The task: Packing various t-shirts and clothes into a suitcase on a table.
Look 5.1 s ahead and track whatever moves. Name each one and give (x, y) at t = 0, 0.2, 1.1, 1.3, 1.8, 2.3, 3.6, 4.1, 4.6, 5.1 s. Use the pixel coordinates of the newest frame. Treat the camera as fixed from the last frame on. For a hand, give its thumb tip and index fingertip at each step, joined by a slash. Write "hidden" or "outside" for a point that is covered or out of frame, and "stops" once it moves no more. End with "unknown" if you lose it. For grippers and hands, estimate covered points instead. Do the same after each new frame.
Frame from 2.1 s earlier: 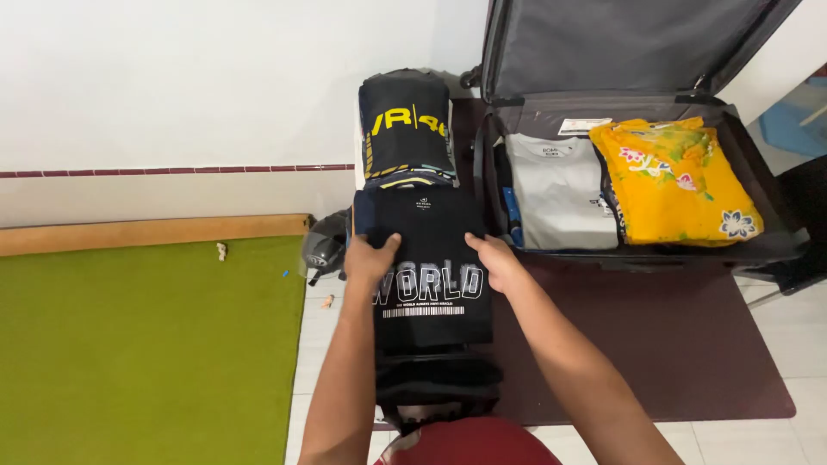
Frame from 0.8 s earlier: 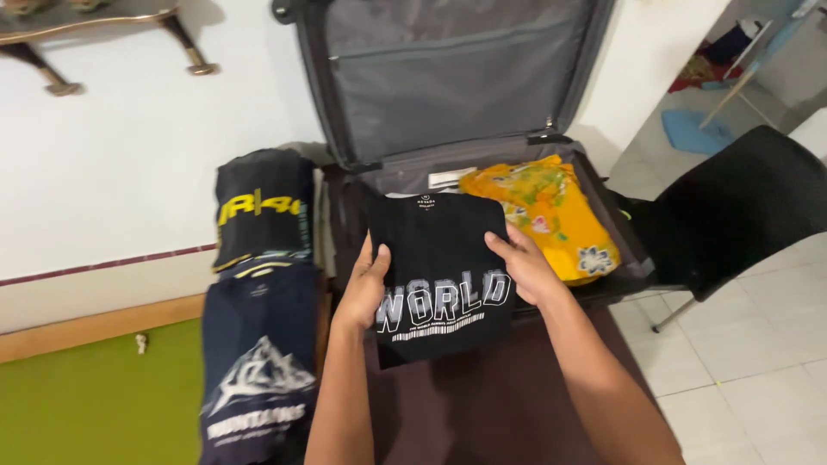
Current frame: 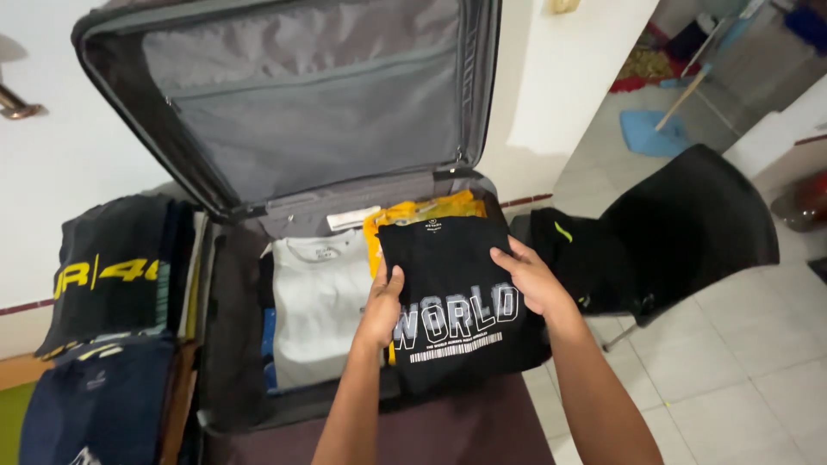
black WORLD t-shirt: (455, 304) (458, 259) (448, 260) (450, 258) (454, 259) (450, 252) (447, 255) (453, 250) (447, 253) (456, 259)
left hand: (399, 265)/(396, 246) (402, 238)/(396, 227) (418, 291)/(417, 287) (419, 292)/(417, 287) (418, 274)/(415, 280) (407, 243)/(386, 237) (442, 226)/(419, 199) (443, 227)/(421, 198) (480, 306)/(441, 237) (475, 328)/(446, 243)
right hand: (493, 251)/(485, 236) (492, 220)/(491, 203) (501, 280)/(517, 258) (503, 281)/(517, 257) (495, 260)/(516, 230) (456, 219)/(458, 197) (445, 201)/(455, 188) (453, 232)/(461, 203) (453, 233)/(461, 206) (458, 314)/(476, 247)

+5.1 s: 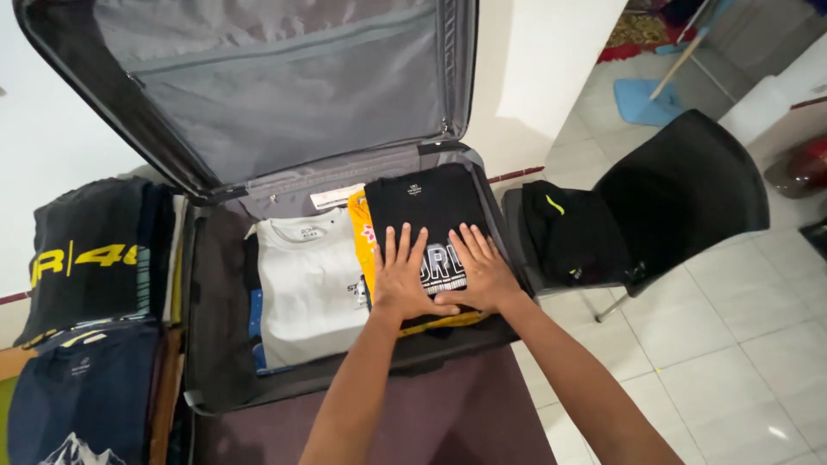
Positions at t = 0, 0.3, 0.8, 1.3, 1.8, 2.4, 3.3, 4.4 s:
black WORLD t-shirt: (430, 244) (427, 251) (427, 249) (419, 260) stops
navy MOUNTAINS t-shirt: (81, 411) (81, 411) (81, 411) (81, 411) (81, 411) (81, 411) (118, 433) (119, 429)
left hand: (454, 313)/(423, 228) (436, 332)/(413, 241) (403, 322)/(397, 265) (390, 343)/(383, 331) (325, 388)/(324, 400) (140, 444)/(146, 436) outside (81, 464)/outside
right hand: (438, 300)/(455, 231) (467, 330)/(455, 238) (481, 278)/(483, 240) (428, 331)/(485, 293) (343, 367)/(362, 370) (177, 435)/(188, 406) outside outside

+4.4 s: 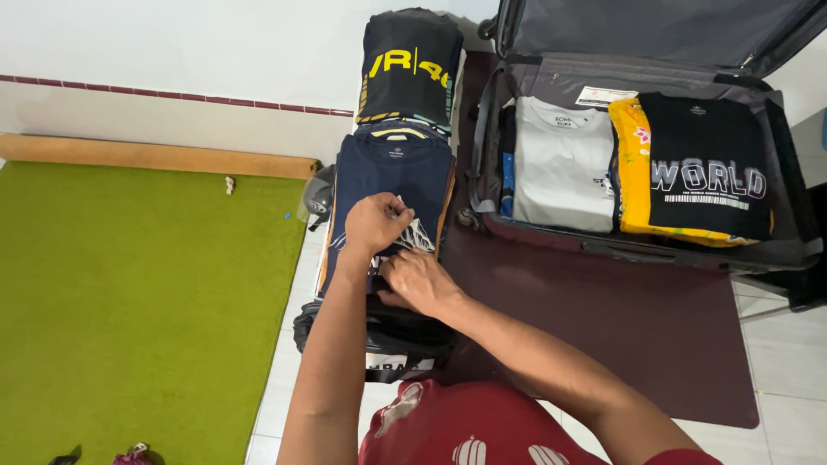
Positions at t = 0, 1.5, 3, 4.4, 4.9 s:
navy MOUNTAINS t-shirt: (390, 213) (395, 201) (419, 216) (540, 209) (677, 206)
left hand: (412, 213)/(400, 213) (386, 230)/(385, 226) (363, 216)/(346, 229) (479, 178)/(481, 161) (626, 168)/(635, 153)
right hand: (384, 297)/(392, 275) (458, 202)/(430, 244) (453, 186)/(445, 189) (611, 158)/(589, 145) (767, 170)/(743, 153)

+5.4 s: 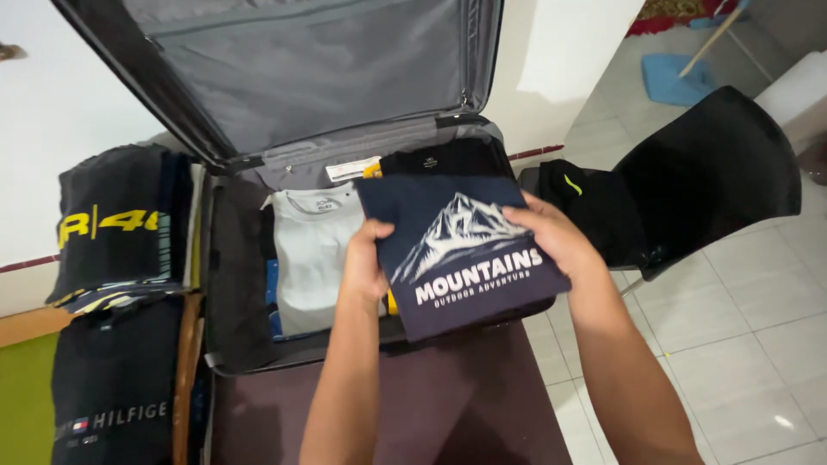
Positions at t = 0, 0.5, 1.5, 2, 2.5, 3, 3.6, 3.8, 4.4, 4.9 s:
navy MOUNTAINS t-shirt: (459, 252) (445, 190) (445, 209) (443, 214) (445, 216) stops
left hand: (387, 226)/(397, 211) (405, 207)/(401, 216) (417, 245)/(412, 260) (411, 256)/(409, 263) (416, 266)/(406, 273) (416, 272)/(410, 278) (416, 268)/(406, 273) (406, 258)/(387, 257) (460, 249)/(434, 213) (438, 208)/(426, 201)
right hand: (507, 212)/(496, 194) (490, 200)/(515, 170) (500, 237)/(503, 219) (505, 250)/(512, 232) (504, 257)/(514, 236) (509, 257)/(518, 238) (514, 264)/(523, 244) (511, 252)/(516, 229) (422, 199)/(426, 172) (438, 177)/(464, 155)

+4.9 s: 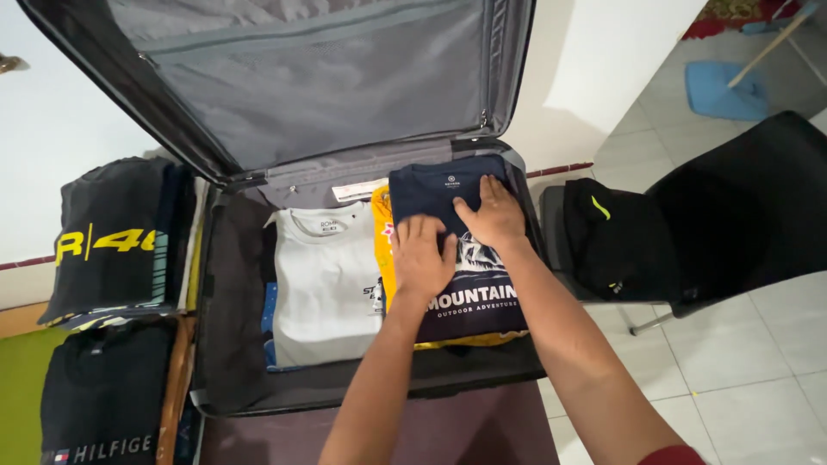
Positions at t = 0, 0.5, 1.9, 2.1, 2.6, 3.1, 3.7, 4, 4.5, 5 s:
left hand: (454, 240)/(441, 229) (461, 230)/(441, 211) (466, 218)/(437, 195) (456, 212)/(435, 189) (463, 271)/(435, 230) (416, 310)/(398, 308) (414, 315)/(412, 327) (410, 311)/(410, 318) (407, 310)/(409, 313) (409, 278)/(405, 284)
right hand: (457, 199)/(488, 175) (456, 198)/(475, 168) (468, 191)/(473, 180) (465, 206)/(480, 183) (470, 217)/(479, 195) (469, 272)/(480, 237) (466, 348)/(469, 329) (488, 338)/(485, 325) (508, 327)/(503, 320) (506, 324)/(502, 317)

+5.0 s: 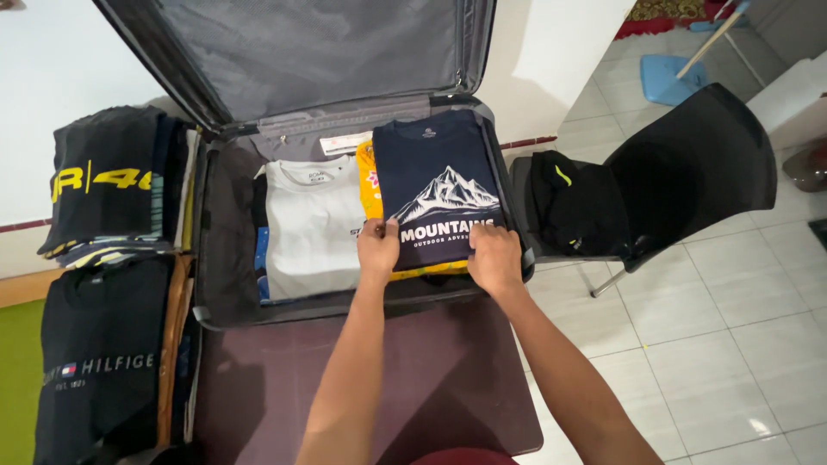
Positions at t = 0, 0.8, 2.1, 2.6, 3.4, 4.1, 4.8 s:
left hand: (392, 219)/(389, 227) (442, 224)/(436, 189) (439, 171)/(423, 140) (442, 182)/(406, 140) (417, 287)/(390, 205) (339, 318)/(332, 316) (167, 340)/(171, 337)
right hand: (479, 252)/(475, 245) (440, 229)/(440, 199) (444, 164)/(436, 141) (435, 153)/(456, 130) (430, 258)/(468, 188) (408, 278)/(432, 258) (218, 340)/(239, 322)

